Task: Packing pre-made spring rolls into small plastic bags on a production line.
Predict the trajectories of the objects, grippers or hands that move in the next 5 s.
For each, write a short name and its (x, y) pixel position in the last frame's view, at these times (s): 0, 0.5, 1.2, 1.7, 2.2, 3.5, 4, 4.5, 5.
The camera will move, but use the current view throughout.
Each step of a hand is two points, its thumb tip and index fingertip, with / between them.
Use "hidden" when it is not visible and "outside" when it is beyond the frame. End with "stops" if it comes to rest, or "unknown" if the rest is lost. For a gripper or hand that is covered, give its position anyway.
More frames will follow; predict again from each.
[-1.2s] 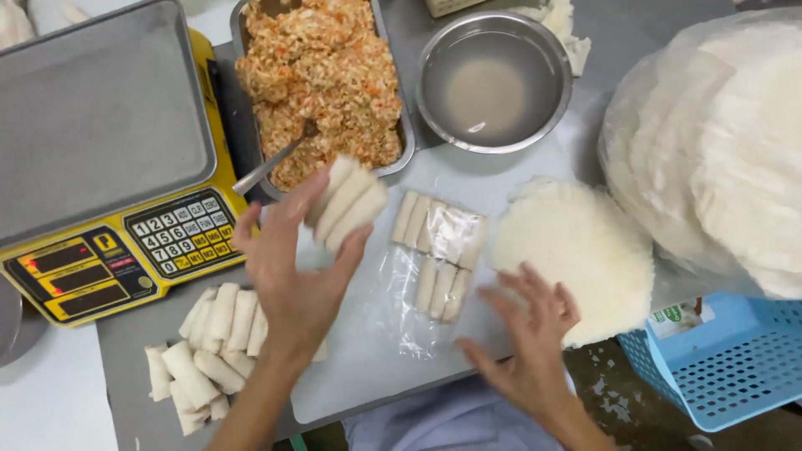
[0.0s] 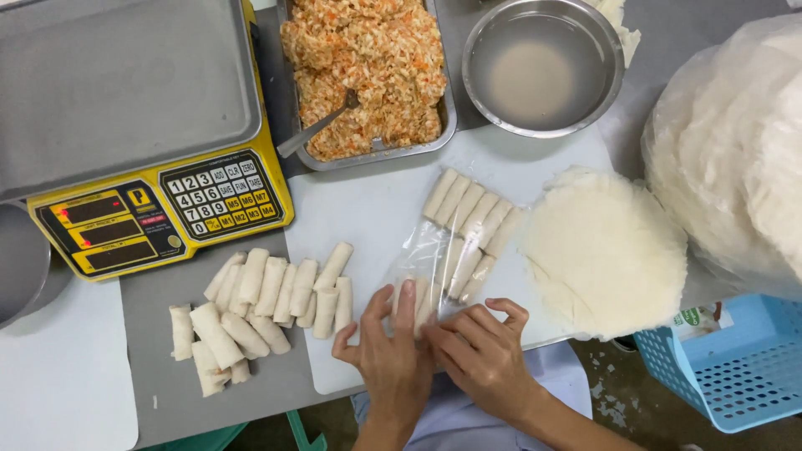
clear plastic bag of spring rolls: (456, 251) (458, 251) (460, 254) (459, 253) (477, 253) (461, 255) stops
handful of spring rolls: (414, 301) (413, 287) (422, 295) (436, 276) (467, 280) hidden hidden hidden hidden
left hand: (425, 303)/(397, 282) (403, 327)/(406, 292) (398, 304)/(405, 307) (413, 314)/(415, 278) (444, 324)/(448, 284) (410, 323)/(422, 298) (439, 291)/(447, 282) (416, 294)/(438, 259) (423, 282)/(435, 268)
right hand: (435, 323)/(431, 338) (430, 326)/(426, 334) (426, 326)/(429, 306) (429, 328)/(426, 301) (453, 322)/(461, 295) (471, 315)/(458, 290) (470, 300)/(470, 263) (469, 309)/(447, 281) (460, 296)/(450, 276)

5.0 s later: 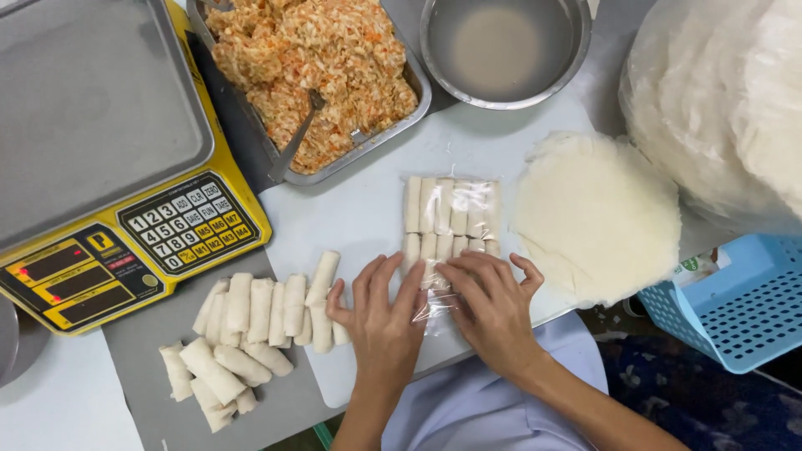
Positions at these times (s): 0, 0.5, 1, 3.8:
clear plastic bag of spring rolls: (450, 241) (450, 237) (451, 239) outside
left hand: (414, 280)/(423, 265) (402, 301)/(421, 254) (422, 284)/(444, 263) unknown
right hand: (455, 287)/(441, 269) (472, 290)/(440, 279) (466, 290)/(460, 272) outside

